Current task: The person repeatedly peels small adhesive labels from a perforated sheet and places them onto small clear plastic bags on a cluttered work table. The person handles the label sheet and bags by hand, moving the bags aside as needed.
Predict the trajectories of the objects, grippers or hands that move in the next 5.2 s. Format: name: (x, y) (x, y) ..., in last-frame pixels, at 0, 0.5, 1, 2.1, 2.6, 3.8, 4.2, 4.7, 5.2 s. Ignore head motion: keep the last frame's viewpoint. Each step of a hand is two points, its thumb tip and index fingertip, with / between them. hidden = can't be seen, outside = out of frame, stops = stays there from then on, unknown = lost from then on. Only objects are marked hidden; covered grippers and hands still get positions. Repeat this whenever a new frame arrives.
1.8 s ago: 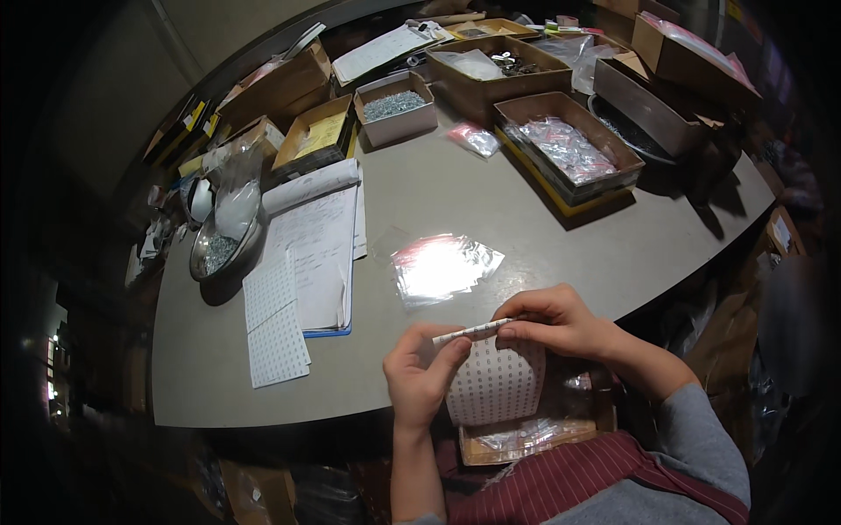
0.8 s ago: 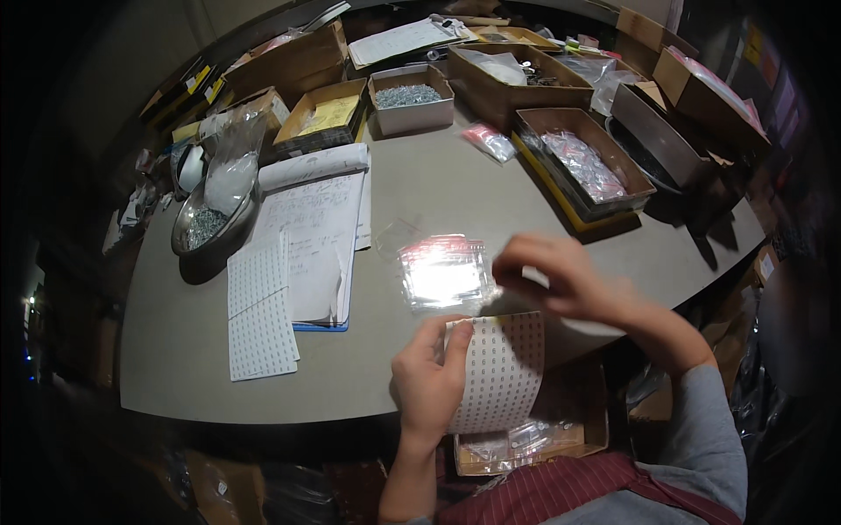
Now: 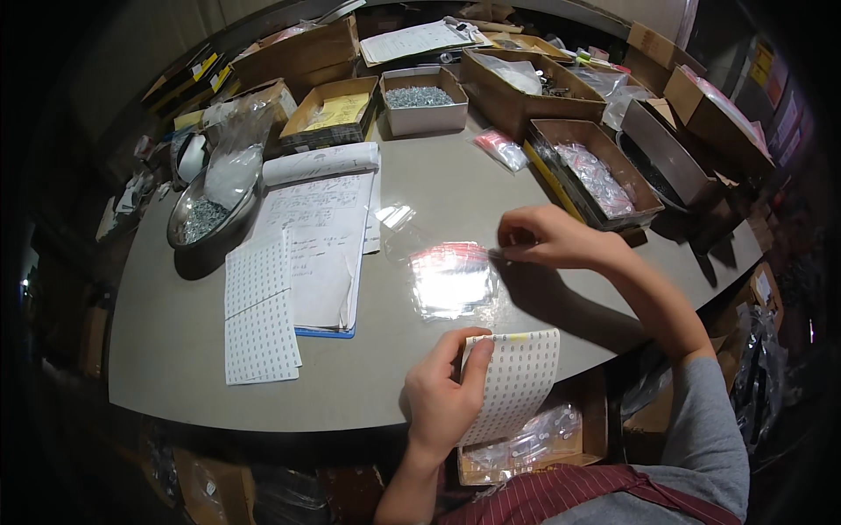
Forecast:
small clear zip bag: (497, 266) (534, 257) (568, 248) stops
small clear zip bag: hidden (512, 247) (539, 252) stops
small clear zip bag: hidden hidden hidden hidden (475, 267) (465, 198) stops
left hand: (486, 343)/(480, 335) (470, 341)/(473, 327) (469, 341)/(463, 343) (478, 343)/(471, 346) (473, 341)/(467, 340) stops
right hand: (510, 258)/(511, 244) (518, 254)/(527, 231) (522, 353)/(497, 317) (518, 351)/(511, 342) (497, 267)/(501, 257) (513, 350)/(480, 321) (508, 358)/(490, 343) (487, 261)/(493, 248) (468, 265)/(481, 252)

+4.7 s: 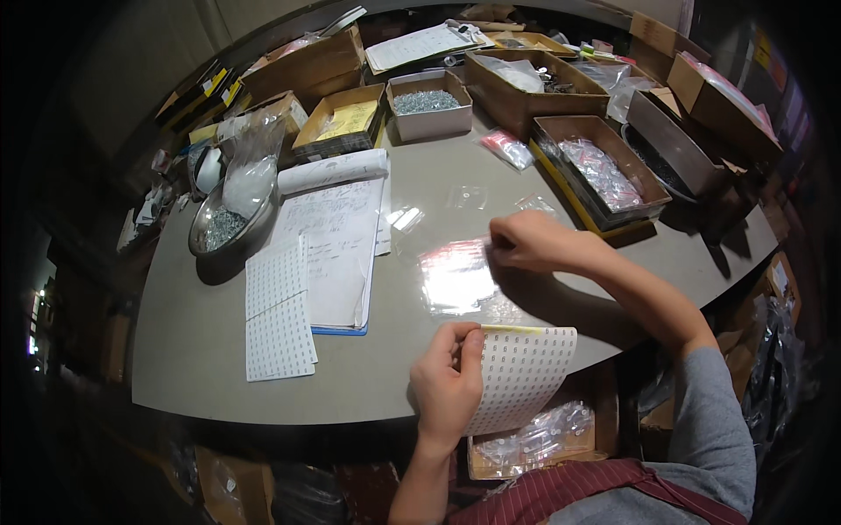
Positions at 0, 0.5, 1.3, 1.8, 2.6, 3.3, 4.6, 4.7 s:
white label sheet with yellow backing: (520, 377) (520, 375) (517, 382) (509, 373) (429, 426) (455, 420) (509, 388) (510, 388)
small clear zip bag: (575, 243) (575, 243) (575, 243) (575, 243) (572, 354) (550, 416) hidden hidden
small clear zip bag: (467, 197) (467, 197) (467, 197) (500, 197) (558, 333) hidden hidden hidden
left hand: (475, 334)/(475, 333) (474, 335)/(475, 336) (474, 337)/(473, 335) (458, 337)/(458, 335) (383, 341)/(399, 339) (410, 338)/(420, 335) (486, 349)/(480, 340) (484, 348)/(476, 336)
right hand: (497, 258)/(503, 245) (478, 263)/(490, 250) (553, 219)/(523, 219) (495, 235)/(474, 197) (604, 387)/(575, 378) (584, 426)/(567, 418) (538, 348)/(525, 317) (539, 350)/(527, 323)

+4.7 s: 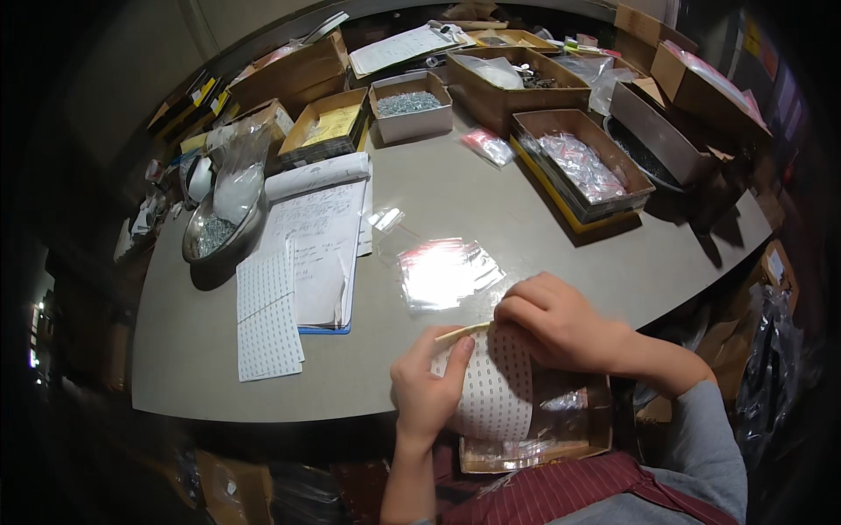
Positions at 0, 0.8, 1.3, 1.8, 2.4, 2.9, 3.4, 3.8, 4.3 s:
white label sheet with yellow backing: (493, 382) (486, 368) (484, 366) (486, 372) (489, 376) (488, 364) stops
small clear zip bag: hidden (478, 241) (482, 207) (486, 174) (486, 174) (486, 174) (486, 174) (486, 174) hidden
small clear zip bag: hidden hidden (470, 250) (466, 216) (462, 175) (462, 175) (462, 175) (462, 175) (478, 189)
small clear zip bag: hidden hidden hidden hidden hidden (466, 257) (457, 257) (523, 237) (549, 252)
left hand: (466, 342)/(458, 331) (464, 329)/(455, 324) (458, 331)/(449, 324) stops
right hand: (522, 344)/(508, 317) (486, 236)/(491, 223) (488, 248)/(497, 233) (516, 319)/(504, 301) (533, 316)/(526, 309) (491, 257)/(496, 248) (472, 252)/(467, 240) (515, 230)/(519, 204) (519, 207)/(493, 204)

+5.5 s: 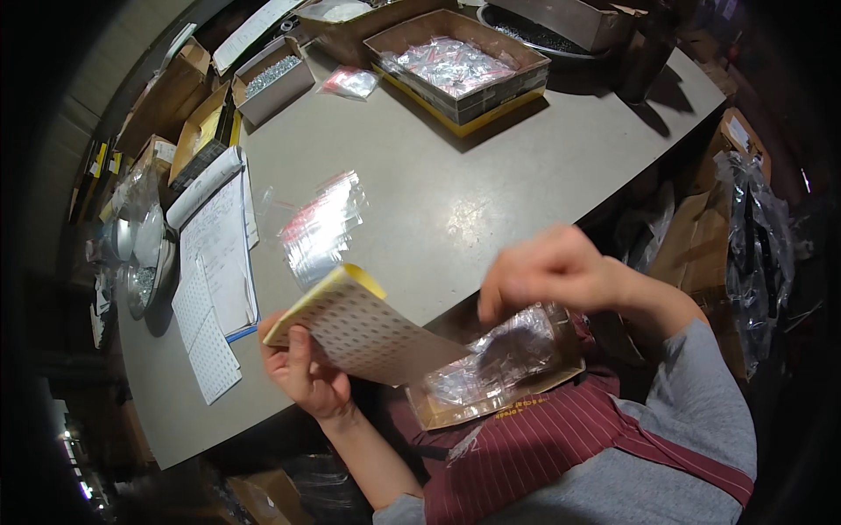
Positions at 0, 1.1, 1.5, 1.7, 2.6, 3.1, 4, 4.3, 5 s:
white label sheet with yellow backing: (368, 335) (397, 320) (398, 322) (402, 325) (397, 328) (395, 327) (397, 320) (397, 321) (384, 324)
small clear zip bag: hidden hidden hidden hidden (349, 200) (372, 182) (372, 166) (374, 168) (421, 203)
left hand: (293, 335)/(286, 315) (347, 294)/(349, 297) (342, 292)/(345, 286) (349, 292)/(348, 287) (343, 285)/(347, 294) (347, 285)/(350, 290) (338, 284)/(344, 288) (340, 287)/(346, 291) (320, 315)/(324, 303)
right hand: (509, 293)/(502, 310) (397, 270)/(385, 252) (399, 264)/(397, 261) (397, 265)/(385, 249) (363, 188)/(367, 175) (354, 185)/(359, 172) (387, 160)/(377, 156) (410, 166)/(388, 162) (499, 245)/(466, 238)

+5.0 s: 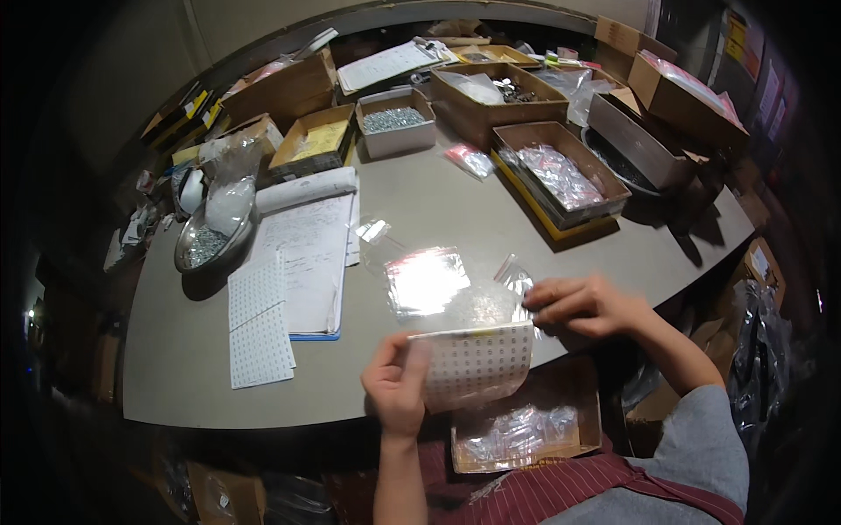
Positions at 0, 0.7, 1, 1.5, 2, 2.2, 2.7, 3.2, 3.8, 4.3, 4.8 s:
white label sheet with yellow backing: (473, 367) (461, 368) (471, 386) (475, 379) (475, 372) (479, 371) (478, 371) (478, 375) (480, 370) stops
small clear zip bag: hidden hidden hidden hidden hidden (441, 273) (476, 249) (476, 249) hidden hidden (504, 256)
left hand: (420, 345)/(422, 337) (389, 342)/(398, 335) (412, 346)/(415, 340) (439, 343)/(432, 353) (435, 334)/(433, 334) (436, 329)/(437, 329) (438, 332)/(434, 332) (435, 333)/(430, 346) (439, 329)/(437, 339) (433, 330)/(432, 334) (426, 330)/(428, 330)
right hand: (569, 330)/(542, 319) (551, 397)/(517, 390) (577, 359)/(557, 363) (479, 338)/(474, 320) (479, 301)/(472, 287) (460, 264)/(461, 257) (468, 317)/(467, 301) (473, 342)/(453, 323) (451, 261)/(460, 249) (476, 258)/(471, 248) (515, 261)/(490, 238)

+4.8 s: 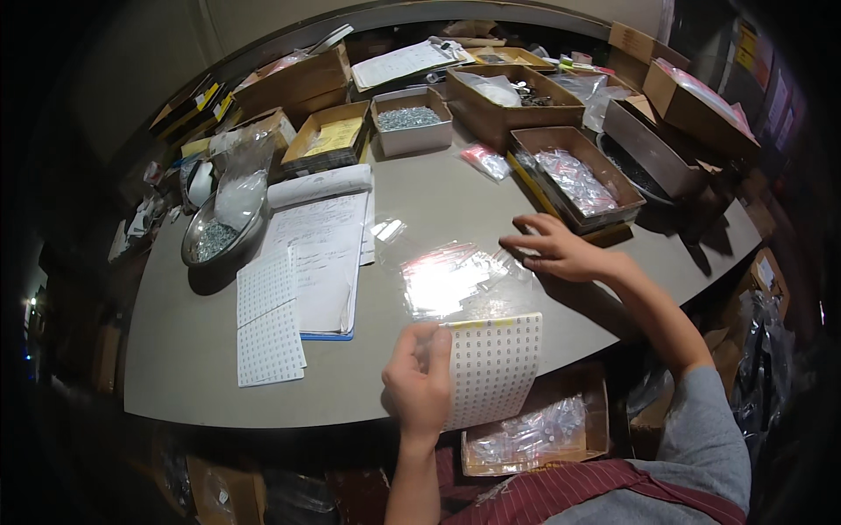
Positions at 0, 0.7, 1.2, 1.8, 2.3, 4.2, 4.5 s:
white label sheet with yellow backing: (489, 369) (491, 385) (493, 391) (494, 371) (496, 374) (497, 387) (500, 392)
small clear zip bag: hidden hidden hidden (446, 270) (534, 240) stops
left hand: (439, 334)/(441, 334) (438, 343)/(439, 339) (445, 343)/(441, 353) (446, 332)/(444, 337) (449, 337)/(448, 336) (461, 344)/(456, 340) (459, 339)/(453, 337)
right hand: (527, 265)/(503, 242) (602, 375)/(585, 369) (508, 348)/(497, 329) (469, 267)/(469, 256) (477, 292)/(478, 275) (514, 339)/(509, 324) (517, 342)/(511, 329)

